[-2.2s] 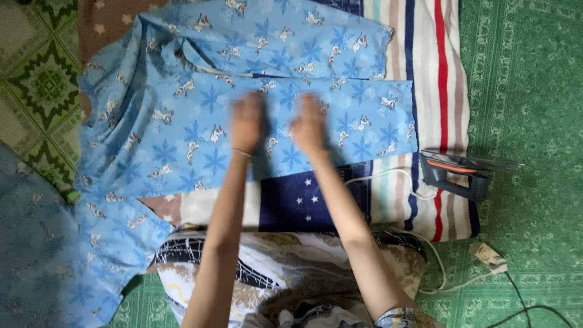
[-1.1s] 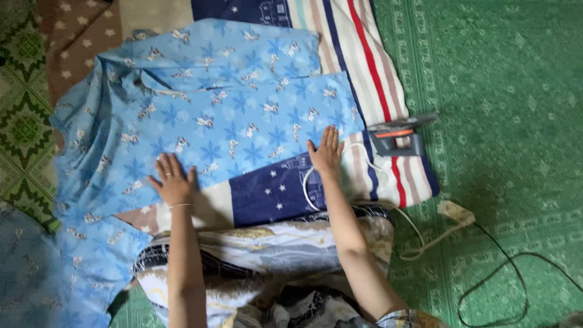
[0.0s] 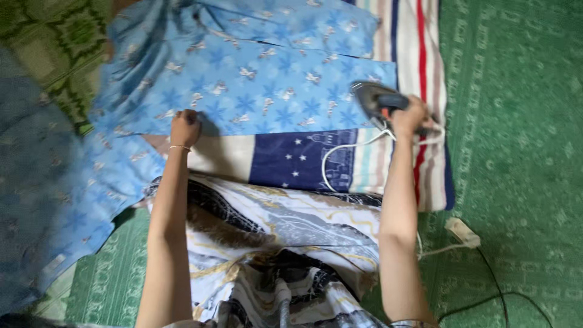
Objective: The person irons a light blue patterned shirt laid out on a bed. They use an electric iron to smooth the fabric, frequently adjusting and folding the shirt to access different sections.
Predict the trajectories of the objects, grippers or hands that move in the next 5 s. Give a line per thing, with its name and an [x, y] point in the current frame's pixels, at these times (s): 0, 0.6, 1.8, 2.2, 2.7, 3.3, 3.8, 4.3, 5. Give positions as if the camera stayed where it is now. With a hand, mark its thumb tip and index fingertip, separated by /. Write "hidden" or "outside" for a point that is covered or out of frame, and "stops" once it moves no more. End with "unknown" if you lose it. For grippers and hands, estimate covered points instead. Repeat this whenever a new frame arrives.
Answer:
light blue snowman-print pants: [232, 60] [232, 60] [219, 76] [211, 73] [208, 67] [213, 68] [204, 58] stops
gray and orange electric iron: [384, 104] [196, 117] [176, 109] [137, 113] [190, 105] [148, 103] [267, 105] [171, 73] [279, 84]
left hand: [196, 117]/[196, 112] [126, 137]/[117, 128] [105, 139]/[88, 124] [102, 144]/[86, 128] [98, 111]/[74, 107] [91, 101]/[77, 96] [127, 100]/[116, 90] [134, 103]/[113, 90] [134, 104]/[112, 93]
right hand: [397, 109]/[399, 97] [206, 107]/[208, 102] [180, 116]/[199, 104] [136, 120]/[155, 109] [197, 105]/[218, 101] [146, 112]/[165, 99] [278, 100]/[295, 100] [166, 79]/[186, 71] [286, 81]/[304, 80]

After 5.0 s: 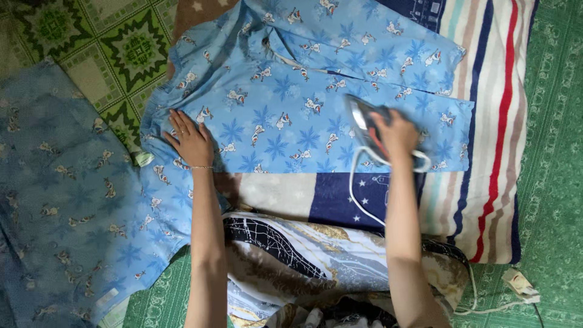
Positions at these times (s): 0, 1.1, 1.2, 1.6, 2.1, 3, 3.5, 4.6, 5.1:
gray and orange electric iron: [375, 128] [327, 110] [346, 118] [305, 107] [238, 104] [244, 131] [209, 130] [301, 134] [311, 123]
left hand: [201, 125]/[179, 112] [236, 125]/[213, 108] [230, 129]/[204, 113] [215, 132]/[185, 122] [175, 164]/[163, 159] [177, 164]/[171, 156] [178, 163]/[168, 156] [248, 148]/[245, 132] [257, 146]/[258, 134]
right hand: [370, 115]/[386, 112] [318, 95]/[338, 92] [340, 103]/[358, 102] [289, 98]/[307, 88] [221, 102]/[236, 86] [221, 128]/[238, 118] [183, 131]/[203, 114] [285, 132]/[299, 118] [303, 122]/[313, 106]

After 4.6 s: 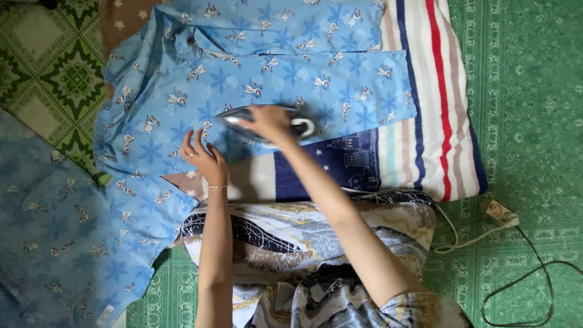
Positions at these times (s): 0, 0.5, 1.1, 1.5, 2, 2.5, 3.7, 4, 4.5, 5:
gray and orange electric iron: [258, 123] [265, 110] [344, 94] [280, 73] [384, 99] [370, 86] [408, 101] [406, 110] [383, 84] [370, 100]
left hand: [207, 147]/[199, 132] [217, 143]/[215, 132] [252, 132]/[234, 118] [249, 131]/[233, 117] [249, 130]/[234, 116] [249, 129]/[234, 114] [318, 141]/[304, 115] stops
right hand: [241, 124]/[253, 108] [256, 111]/[263, 93] [331, 84]/[348, 78] [268, 66]/[282, 52] [380, 84]/[398, 88] [370, 66]/[384, 73] [415, 82]/[427, 91] [409, 94]/[420, 102] [383, 65]/[395, 72] [367, 85]/[384, 88]

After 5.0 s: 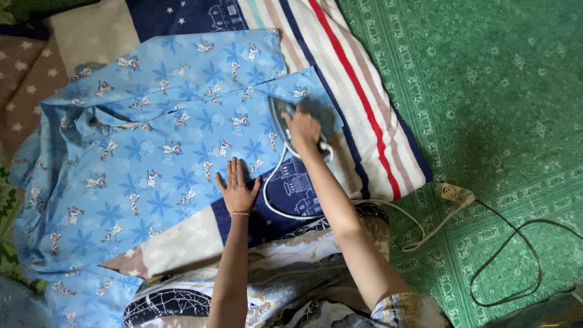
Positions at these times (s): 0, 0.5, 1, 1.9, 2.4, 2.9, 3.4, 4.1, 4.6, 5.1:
light blue snowman-print pants: [157, 138] [157, 138] [157, 138] [157, 138] [153, 154] [121, 185] [126, 210] [143, 192] [148, 195] [144, 201]
gray and orange electric iron: [291, 127] [296, 119] [315, 92] [375, 123] [371, 143] [376, 158] stops
left hand: [259, 178]/[236, 160] [258, 178]/[237, 160] [257, 179]/[237, 161] [263, 175]/[266, 159] [233, 179]/[238, 166] [128, 319]/[113, 323] outside [200, 209]/[210, 208] [74, 207]/[36, 217] [65, 187]/[44, 186]
right hand: [282, 115]/[300, 112] [290, 105]/[307, 105] [312, 75]/[328, 78] [387, 102]/[389, 117] [385, 126]/[380, 140] [349, 140]/[349, 136] [187, 190]/[186, 196] [177, 150]/[168, 149] [230, 102]/[219, 102] [277, 85]/[270, 89]

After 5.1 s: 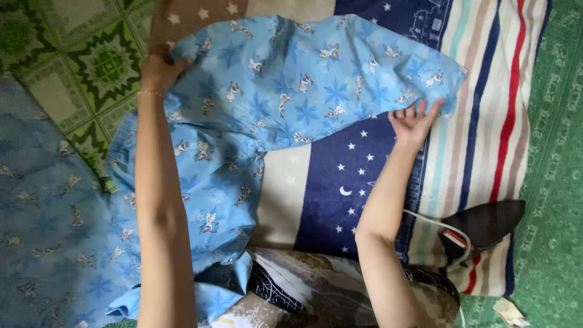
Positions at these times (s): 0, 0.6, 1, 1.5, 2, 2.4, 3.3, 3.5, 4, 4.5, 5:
light blue snowman-print pants: [244, 123] [242, 112] [252, 113] [258, 105] [267, 137] [265, 133] [260, 113] [260, 113] [251, 141] [241, 150] [238, 154]
left hand: [189, 66]/[168, 51] [151, 39]/[115, 29] [255, 139]/[256, 125] [210, 113]/[219, 103] [247, 182]/[252, 161] [202, 58]/[216, 35] [286, 103]/[279, 72] [239, 85]/[215, 56] [211, 171]/[204, 153] [188, 266]/[188, 270] [159, 267]/[149, 263]
right hand: [439, 101]/[423, 97] [454, 102]/[461, 92] [455, 99]/[441, 88] [498, 97]/[494, 80] [469, 135]/[480, 124] [426, 95]/[438, 69] [337, 112]/[354, 85] [439, 103]/[469, 93] [317, 146]/[342, 127] [331, 160]/[347, 143] [303, 174]/[308, 154]

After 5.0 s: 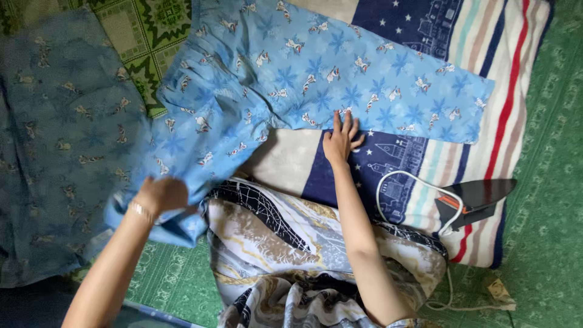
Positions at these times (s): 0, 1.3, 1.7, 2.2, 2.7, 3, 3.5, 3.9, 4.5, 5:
light blue snowman-print pants: [273, 98] [273, 93] [267, 95] [268, 98] [265, 99] [274, 86] stops
left hand: [188, 190]/[178, 188] [192, 110]/[164, 101] [137, 89]/[129, 87] [182, 110]/[136, 100] [176, 129]/[176, 122] [223, 94]/[223, 84] [236, 31]/[228, 13] [302, 32]/[305, 10] [354, 50]/[356, 22] [300, 22]/outside
right hand: [328, 132]/[336, 112] [254, 154]/[245, 148] [246, 164]/[242, 158] [242, 166]/[234, 160] [257, 169]/[241, 167] [292, 129]/[288, 116] [407, 103]/[435, 99] [354, 63]/[374, 38] [360, 65]/[377, 43] [430, 94]/[450, 92]

